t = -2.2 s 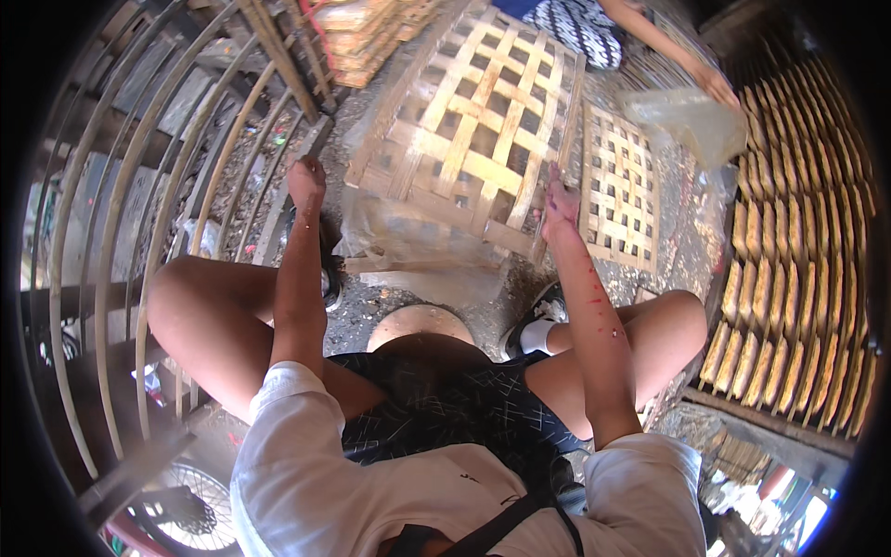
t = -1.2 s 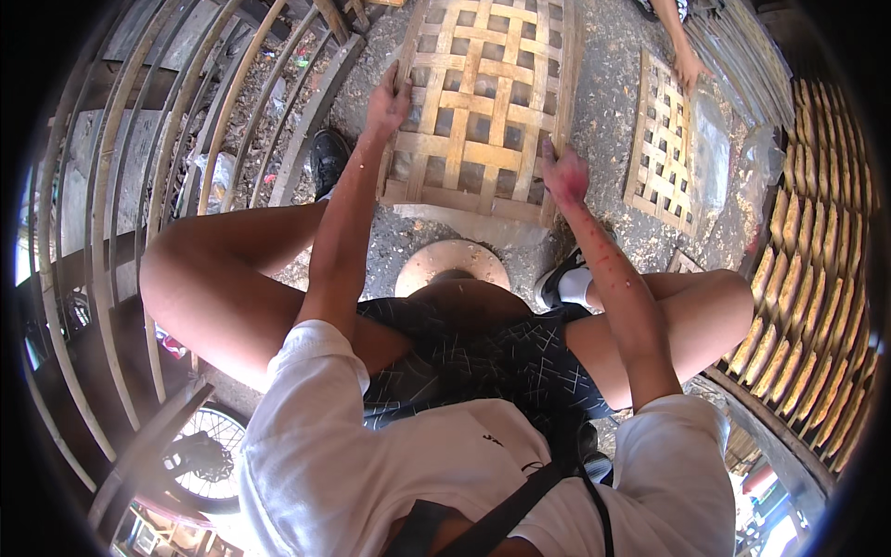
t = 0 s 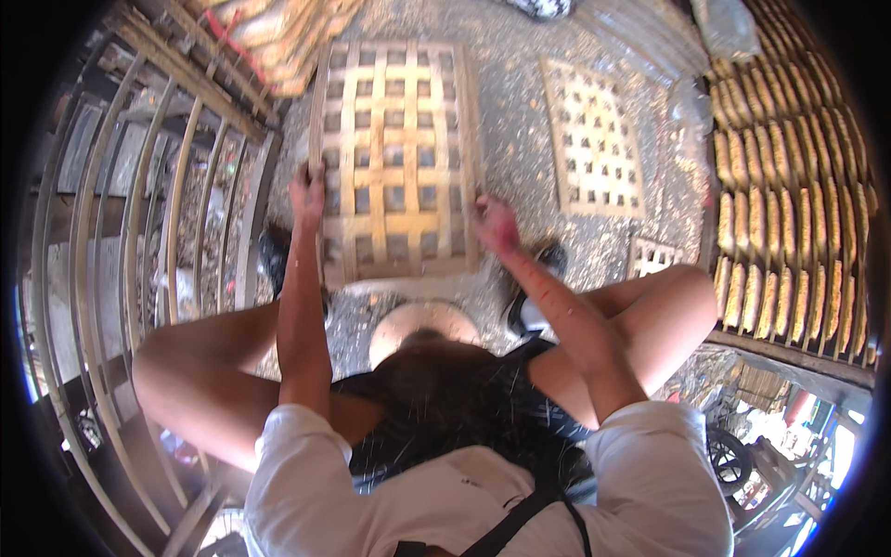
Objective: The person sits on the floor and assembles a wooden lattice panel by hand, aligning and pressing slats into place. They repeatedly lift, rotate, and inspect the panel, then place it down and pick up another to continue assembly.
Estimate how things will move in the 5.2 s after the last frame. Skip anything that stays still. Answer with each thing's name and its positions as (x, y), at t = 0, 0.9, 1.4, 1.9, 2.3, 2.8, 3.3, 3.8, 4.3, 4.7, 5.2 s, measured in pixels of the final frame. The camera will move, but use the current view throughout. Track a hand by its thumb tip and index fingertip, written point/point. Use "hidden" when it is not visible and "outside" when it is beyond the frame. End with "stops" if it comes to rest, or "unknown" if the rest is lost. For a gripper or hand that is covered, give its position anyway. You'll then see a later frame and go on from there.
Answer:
left hand: (322, 162)/(314, 162) (432, 190)/(416, 149) (437, 193)/(422, 154) (442, 210)/(427, 168) (456, 222)/(444, 181) (461, 229)/(453, 185) (453, 217)/(443, 177) (445, 213)/(438, 174) (446, 218)/(440, 177) (450, 239)/(442, 197) (452, 270)/(446, 222)
right hand: (470, 206)/(477, 207) (487, 117)/(502, 110) (586, 137)/(588, 152) (574, 130)/(571, 143) (574, 130)/(571, 140) (562, 134)/(560, 147) (561, 136)/(558, 150) (696, 177)/(706, 179) (667, 261)/(657, 265) (606, 325)/(625, 328) (602, 339)/(615, 334)

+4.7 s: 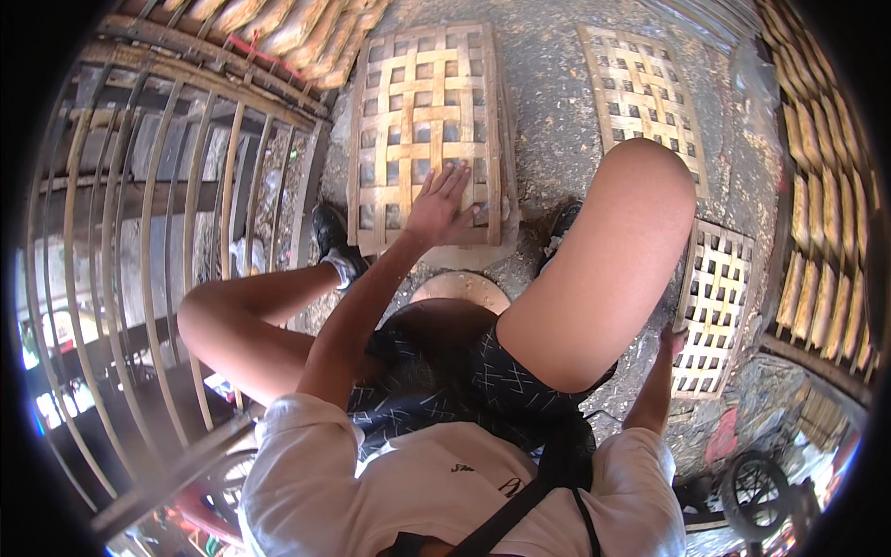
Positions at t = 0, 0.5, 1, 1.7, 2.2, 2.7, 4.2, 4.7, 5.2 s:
woven bamboo lattice panel, pale frame: (645, 109) (645, 109) (645, 109) (645, 109) (646, 105) (651, 92) (705, 94) (704, 163) (679, 178)
left hand: (476, 209)/(466, 168) (481, 240)/(472, 193) (460, 233)/(470, 194) (477, 240)/(470, 196) (479, 244)/(470, 200) (484, 242)/(475, 200) (559, 103)/(520, 46) (590, 151)/(575, 122) (563, 178)/(541, 138)
right hand: (667, 319)/(687, 325) (660, 334)/(676, 330) (663, 343)/(673, 341) (664, 273)/(669, 271) (634, 197)/(650, 171) (660, 183)/(663, 155) (765, 40)/(800, 47) (749, 96)/(787, 89) (694, 105)/(728, 99)

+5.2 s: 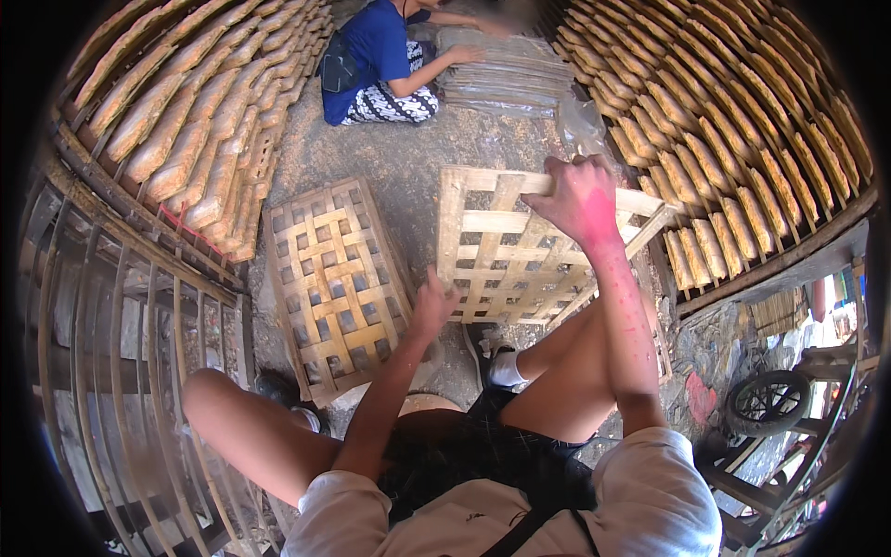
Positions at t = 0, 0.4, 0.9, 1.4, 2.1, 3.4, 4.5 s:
woven bamboo lattice panel, pale frame: (536, 248) (524, 239) (525, 236) (517, 238) (515, 243) (526, 234) (555, 240)
left hand: (458, 288)/(430, 264) (457, 284)/(429, 265) (451, 249)/(431, 228) (444, 233)/(409, 202) (434, 222)/(402, 204) (453, 288)/(445, 282) (485, 292)/(473, 290)
right hand: (530, 194)/(551, 177) (518, 186)/(537, 170) (521, 189)/(539, 172) (509, 189)/(525, 169) (500, 195)/(516, 172) (540, 175)/(558, 141) (608, 172)/(624, 154)

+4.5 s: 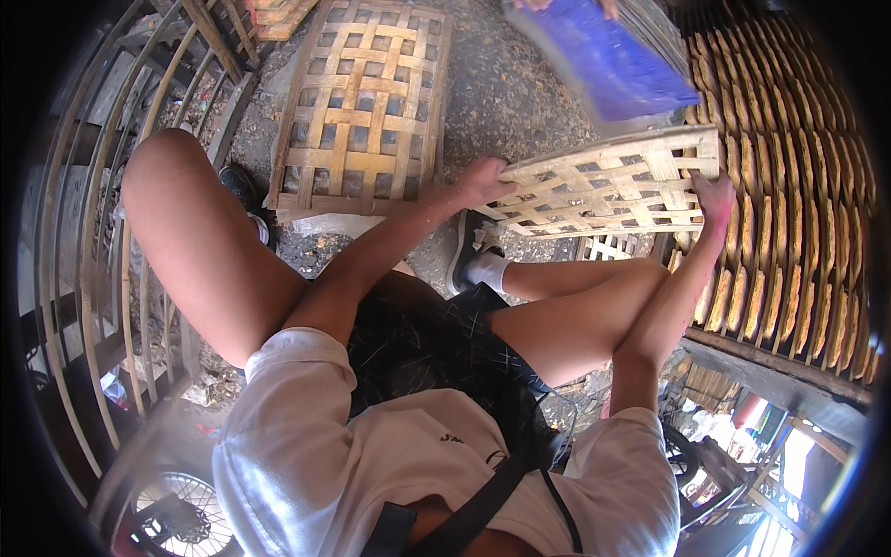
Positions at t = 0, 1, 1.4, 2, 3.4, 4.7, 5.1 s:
woven bamboo lattice panel, pale frame: (606, 185) (598, 185) (611, 185) (651, 99) (680, 61) (696, 91) (709, 98)
left hand: (516, 187)/(503, 177) (504, 194)/(494, 183) (490, 166)/(483, 145) (541, 121)/(489, 89) (569, 63)/outside (583, 142)/(552, 54) (593, 140)/(562, 50)
right hand: (691, 170)/(710, 168) (693, 166)/(711, 166) (721, 172)/(746, 187) (742, 205)/(728, 215) (685, 215)/(671, 190) (694, 210)/(675, 189) (688, 207)/(667, 184)

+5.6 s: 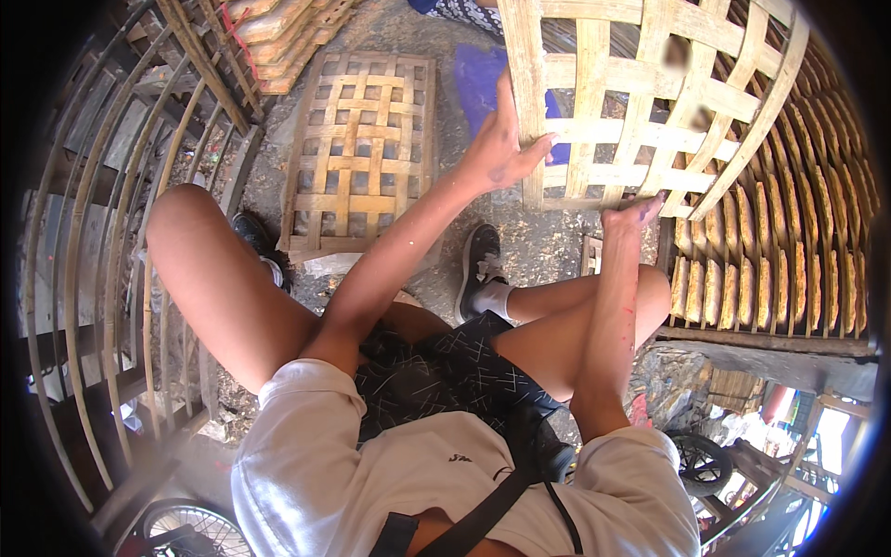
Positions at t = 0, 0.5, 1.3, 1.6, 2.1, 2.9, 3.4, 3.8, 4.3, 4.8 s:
woven bamboo lattice panel, pale frame: (647, 81) (631, 76) (627, 80) (635, 83) (658, 91) (647, 89) (628, 82) (619, 77) stops

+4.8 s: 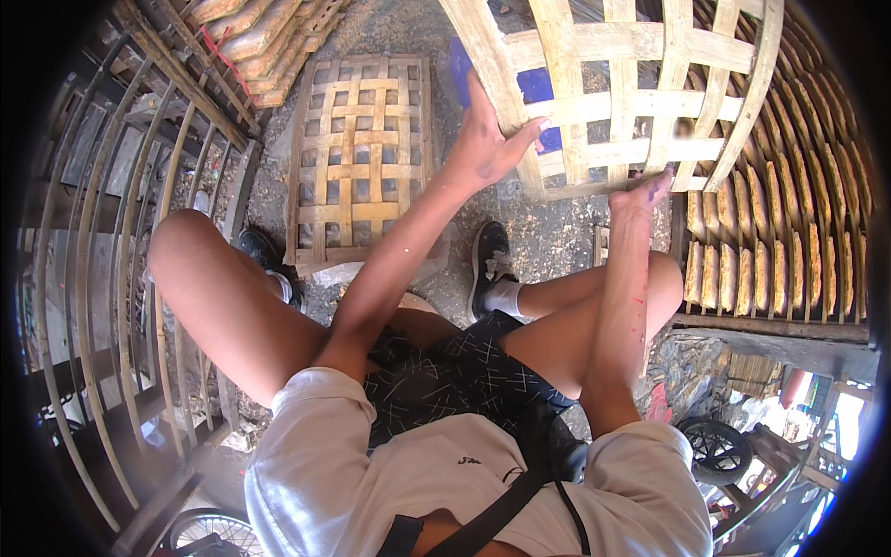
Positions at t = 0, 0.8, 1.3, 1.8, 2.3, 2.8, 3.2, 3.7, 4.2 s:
woven bamboo lattice panel, pale frame: (620, 58) (594, 44) (558, 35) (552, 32) (554, 29) (534, 27) (522, 13) (561, 9) (574, 5)
left hand: (544, 120)/(498, 69) (512, 97)/(484, 68) (457, 86)/(468, 79) (484, 91)/(476, 83) (479, 93)/(472, 80) (470, 91)/(470, 89) (452, 85)/(450, 76) (471, 75)/(479, 55) (461, 64)/(426, 34)
right hand: (671, 165)/(653, 154) (668, 159)/(652, 145) (662, 154)/(644, 148) (662, 154)/(647, 142) (663, 153)/(647, 145) (659, 150)/(645, 140) (649, 142)/(633, 138) (645, 140)/(630, 131) (652, 142)/(636, 130)

